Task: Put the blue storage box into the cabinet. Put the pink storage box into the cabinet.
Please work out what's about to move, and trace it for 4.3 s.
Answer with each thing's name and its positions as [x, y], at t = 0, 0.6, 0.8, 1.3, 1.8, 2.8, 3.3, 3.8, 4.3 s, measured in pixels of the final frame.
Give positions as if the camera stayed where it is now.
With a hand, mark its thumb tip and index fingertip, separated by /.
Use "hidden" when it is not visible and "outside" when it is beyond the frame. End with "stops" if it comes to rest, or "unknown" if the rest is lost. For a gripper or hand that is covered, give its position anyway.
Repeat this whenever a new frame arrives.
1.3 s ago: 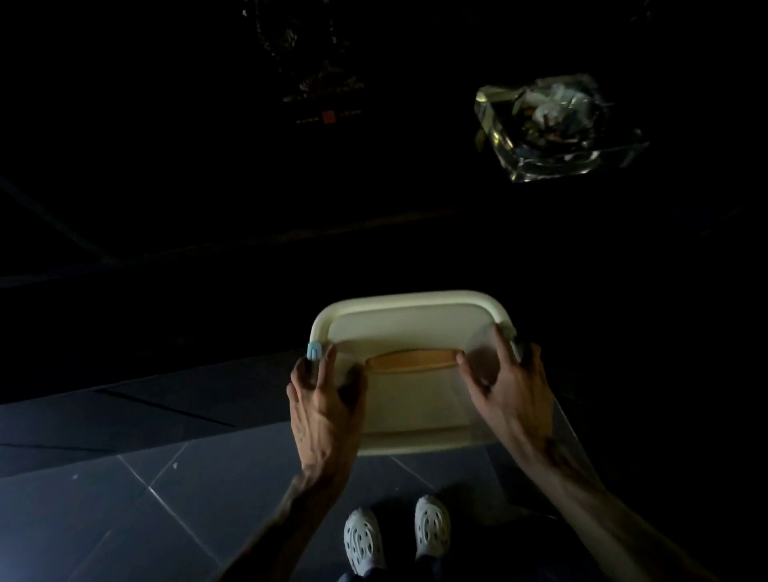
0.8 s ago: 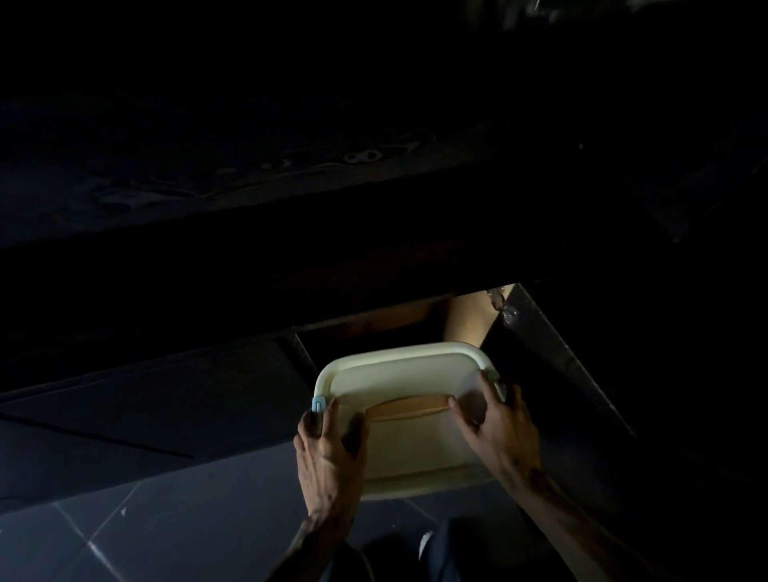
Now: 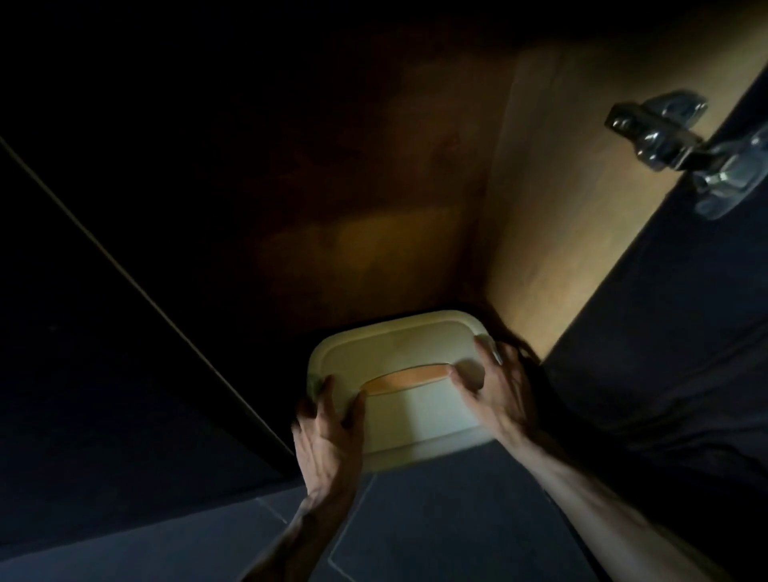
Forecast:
blue storage box with cream lid and orange handle: [406, 388] [393, 359] [397, 357] [404, 336] stops
left hand: [367, 402]/[336, 379] [357, 365]/[332, 354] [366, 366]/[339, 353] [369, 368]/[342, 343] [614, 198]/[482, 120] unknown
right hand: [449, 367]/[476, 334] [425, 338]/[448, 326] [431, 337]/[452, 321] [435, 345]/[457, 318] outside unknown

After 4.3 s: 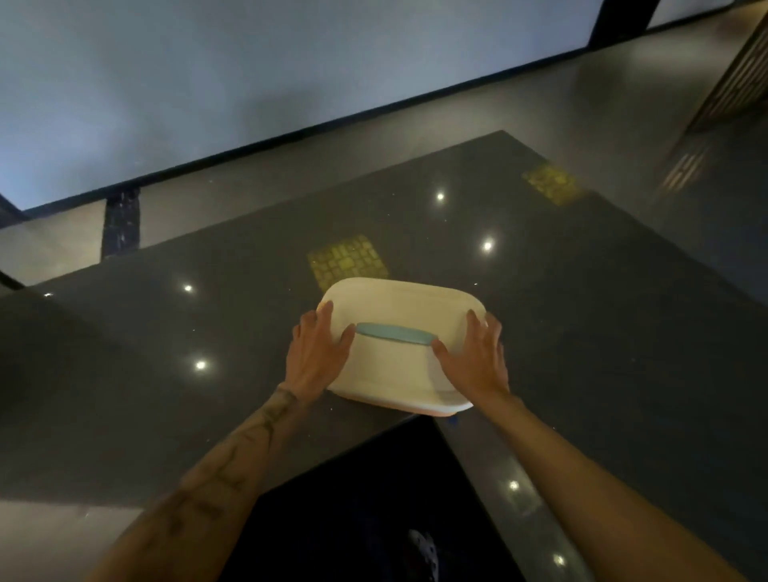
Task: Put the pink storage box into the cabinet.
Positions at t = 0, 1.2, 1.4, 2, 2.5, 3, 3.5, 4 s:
pink storage box with cream lid and blue handle: [397, 343] outside outside hidden hidden hidden outside outside
left hand: [351, 324]/[328, 303] outside outside unknown
right hand: [433, 338]/[471, 314] outside unknown

